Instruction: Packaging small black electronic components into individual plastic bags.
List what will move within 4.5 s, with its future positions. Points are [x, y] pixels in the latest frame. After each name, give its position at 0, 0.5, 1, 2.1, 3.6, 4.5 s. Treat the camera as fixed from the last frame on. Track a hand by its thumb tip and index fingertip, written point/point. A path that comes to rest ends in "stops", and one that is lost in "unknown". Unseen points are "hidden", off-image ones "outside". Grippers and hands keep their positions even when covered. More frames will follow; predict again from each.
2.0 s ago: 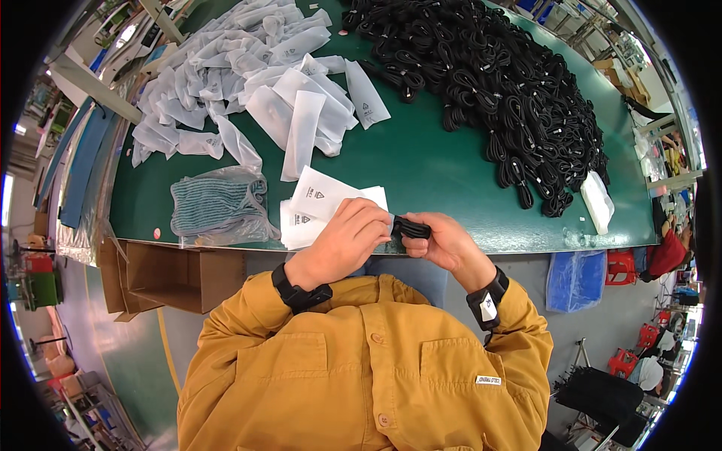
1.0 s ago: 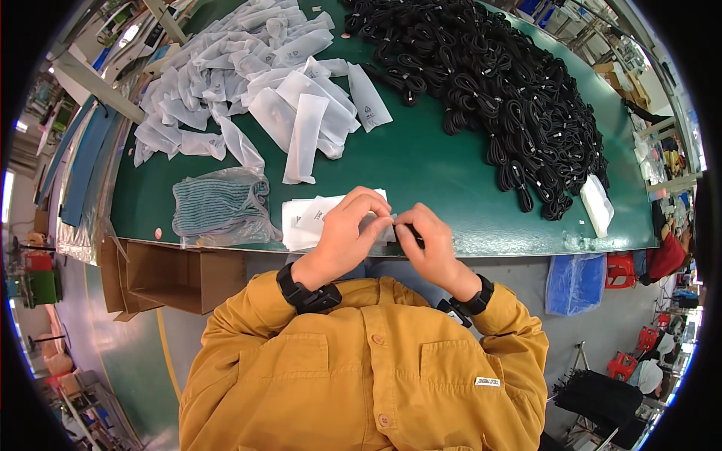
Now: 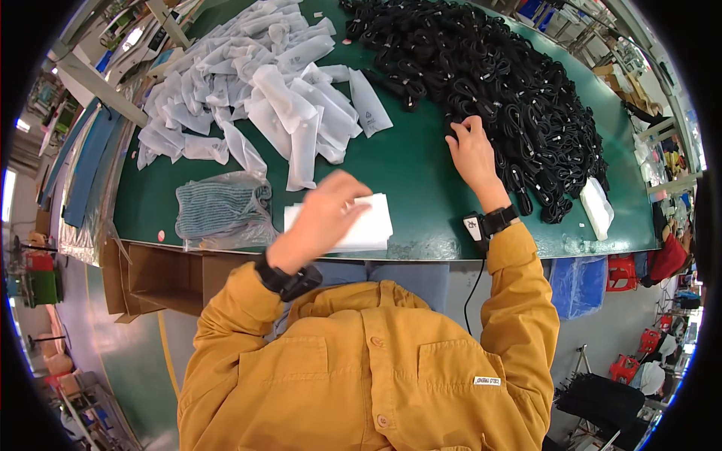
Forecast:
coiled black cable: [456, 123] [447, 135] [415, 214] [406, 245] hidden hidden
frosted plastic bag: [363, 223] [363, 223] [329, 222] [325, 227] [287, 101] [287, 101]
coiled black cable: hidden hidden hidden hidden [424, 160] [401, 225]
left hand: [362, 205]/[361, 187] [375, 227]/[371, 224] [368, 219]/[363, 217] [371, 228]/[369, 225] [377, 229]/[373, 219] [365, 216]/[362, 214]
right hand: [448, 138]/[453, 122] [446, 145]/[459, 144] [429, 226]/[435, 221] [419, 238]/[419, 244] [433, 174]/[435, 168] [424, 238]/[415, 224]

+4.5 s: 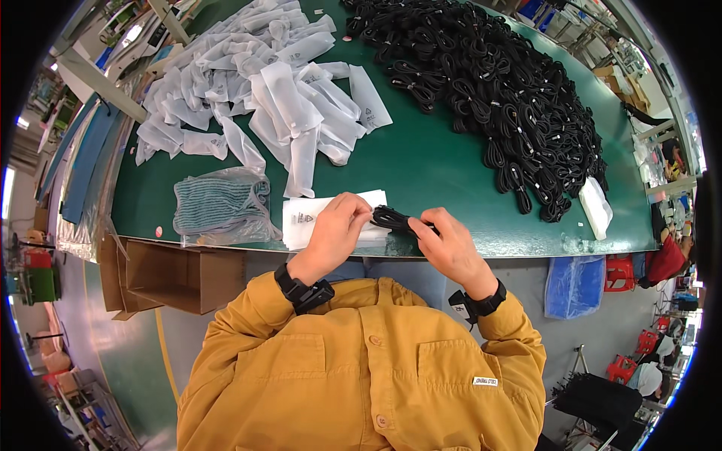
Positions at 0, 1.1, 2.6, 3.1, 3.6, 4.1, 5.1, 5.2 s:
frosted plastic bag: [322, 218] [291, 99] [291, 99] [291, 99] [291, 99] [291, 99] hidden hidden
coiled black cable: hidden [433, 197] [376, 178] hidden hidden hidden hidden hidden
frosted plastic bag: hidden [322, 217] [367, 189] [335, 84] stops
coiled black cable: hidden hidden hidden [514, 161] [417, 203] [401, 240] hidden hidden
frosted plastic bag: hidden hidden hidden [365, 218] [321, 217] [321, 219] [304, 107] [308, 114]
left hand: [365, 213]/[362, 210] [362, 215]/[357, 213] [369, 143]/[379, 148] [371, 214]/[372, 200] [369, 218]/[362, 214] [372, 221]/[368, 219] [295, 88]/[296, 82] [316, 118]/[317, 108]
right hand: [423, 235]/[415, 221] [444, 214]/[445, 199] [388, 193]/[389, 166] [514, 148]/[522, 139] [428, 217]/[427, 201] [409, 244]/[402, 226] [494, 154]/[502, 136] [500, 158]/[509, 143]

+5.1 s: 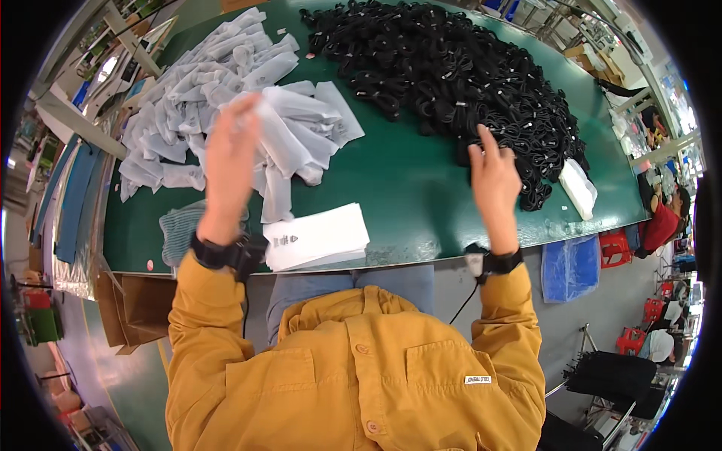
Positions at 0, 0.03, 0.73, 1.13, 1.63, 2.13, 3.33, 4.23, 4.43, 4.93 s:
coiled black cable: [475, 156] [477, 164] [411, 212] [392, 227] [380, 240] [368, 209] hidden hidden hidden hidden
frosted plastic bag: [316, 235] [316, 235] [316, 235] [299, 233] [298, 237] [332, 222] hidden hidden hidden hidden
clear bag of teal gloves: [185, 232] [185, 232] [185, 232] [185, 232] [185, 232] [185, 232] [185, 232] [191, 239] [196, 240] [202, 233]
left hand: [260, 114]/[261, 108] [283, 141]/[284, 130] [356, 235]/[351, 229] [351, 230]/[347, 227] [352, 235]/[349, 231] [347, 209]/[343, 206] [274, 156]/[300, 131] [238, 239]/[231, 217] [235, 243]/[227, 234] [345, 236]/[343, 223]
right hand: [467, 153]/[473, 134] [474, 155]/[481, 139] [416, 218]/[420, 199] [398, 235]/[396, 216] [391, 245]/[380, 228] [377, 221]/[371, 199] [340, 159]/[316, 135] [413, 159]/[406, 130] [424, 147]/[417, 123] [399, 208]/[398, 182]

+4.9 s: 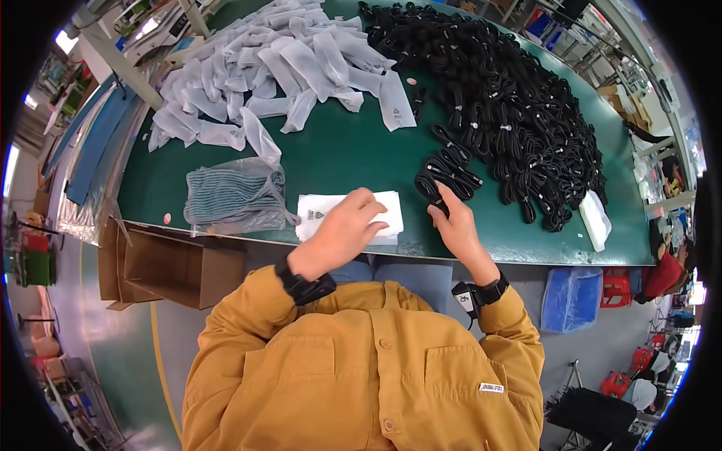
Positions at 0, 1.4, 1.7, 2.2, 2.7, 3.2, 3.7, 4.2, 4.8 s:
coiled black cable: [433, 194] [401, 222] [408, 228] [406, 193] hidden hidden hidden hidden hidden
frosted plastic bag: [327, 213] [334, 215] [335, 201] [378, 199] [316, 76] [303, 88] [303, 88] [303, 88] hidden
coiled black cable: [449, 180] [449, 180] [449, 180] [449, 180] [446, 176] [422, 205] [405, 233] [413, 203] hidden
frosted plastic bag: hidden hidden hidden hidden [357, 212] [331, 215] [333, 213] [381, 197] [364, 101]
left hand: [378, 223]/[378, 210] [370, 216]/[368, 214] [384, 223]/[384, 220] [388, 184]/[384, 185] [328, 108]/[323, 93] [378, 224]/[376, 217] [378, 219]/[375, 213] [394, 199]/[390, 195] [319, 105]/[318, 89]
right hand: [430, 206]/[433, 180] [413, 234]/[406, 211] [413, 232]/[408, 217] [417, 204]/[417, 184] [453, 188]/[456, 174] [432, 216]/[430, 200] [419, 238]/[410, 223] [417, 217]/[420, 187] [466, 176]/[470, 157]

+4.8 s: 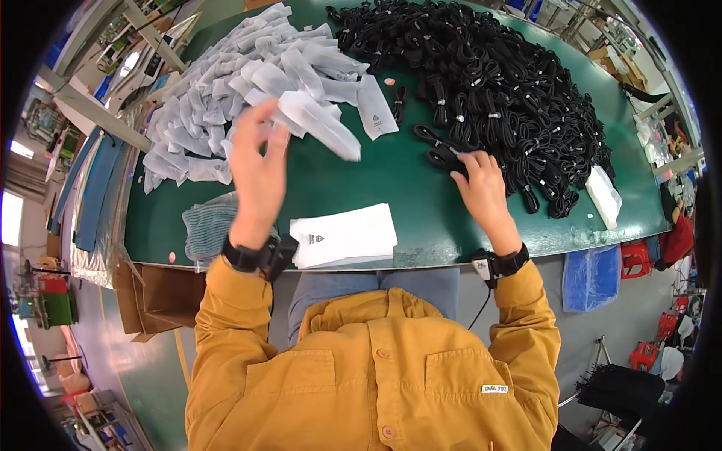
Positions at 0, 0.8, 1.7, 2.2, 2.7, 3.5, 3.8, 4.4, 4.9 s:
frosted plastic bag: [322, 125] [341, 134] stops
coiled black cable: [449, 162] [409, 223] [406, 238] [362, 203] hidden hidden hidden hidden hidden
frosted plastic bag: [343, 233] [323, 236] [329, 235] [354, 211] [301, 114] [301, 114] [301, 114] hidden hidden
coiled black cable: [435, 140] [435, 140] [435, 140] [435, 140] [431, 159] [401, 237] [414, 238] [398, 170] hidden
frosted plastic bag: hidden hidden hidden hidden [321, 236] [326, 234] [330, 231] [391, 184] [317, 91]
left hand: [286, 132]/[283, 115] [371, 233]/[367, 230] [376, 236]/[376, 231] [347, 166]/[357, 169] [380, 235]/[376, 226] [374, 233]/[373, 229] [381, 232]/[381, 231] [366, 152]/[368, 160] [300, 64]/[303, 67]
right hand: [457, 172]/[458, 152] [425, 238]/[422, 218] [408, 239]/[400, 228] [389, 217]/[380, 202] [437, 172]/[440, 153] [415, 243]/[401, 227] [411, 246]/[405, 233] [425, 177]/[431, 163] [413, 116]/[398, 106]

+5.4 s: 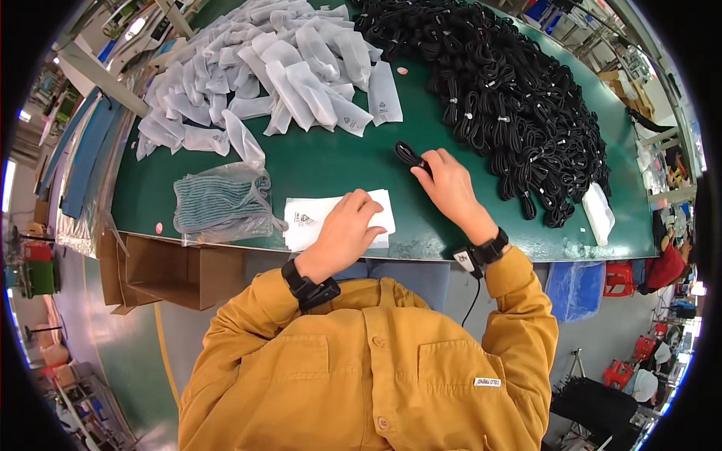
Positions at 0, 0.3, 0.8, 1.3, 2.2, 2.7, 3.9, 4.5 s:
coiled black cable: [414, 160] [414, 198] [397, 226] [405, 210] hidden hidden hidden hidden
frosted plastic bag: [319, 218] [321, 219] [320, 219] [368, 219] [348, 85] stops
left hand: [381, 225]/[379, 213] [373, 230]/[371, 222] [364, 220]/[361, 214] [380, 200]/[377, 195] [373, 228]/[373, 212] [374, 227]/[369, 219] [364, 211]/[360, 210] [377, 208]/[376, 204]
right hand: [416, 171]/[426, 160] [409, 209]/[424, 199] [407, 235]/[411, 224] [401, 218]/[399, 192] unknown

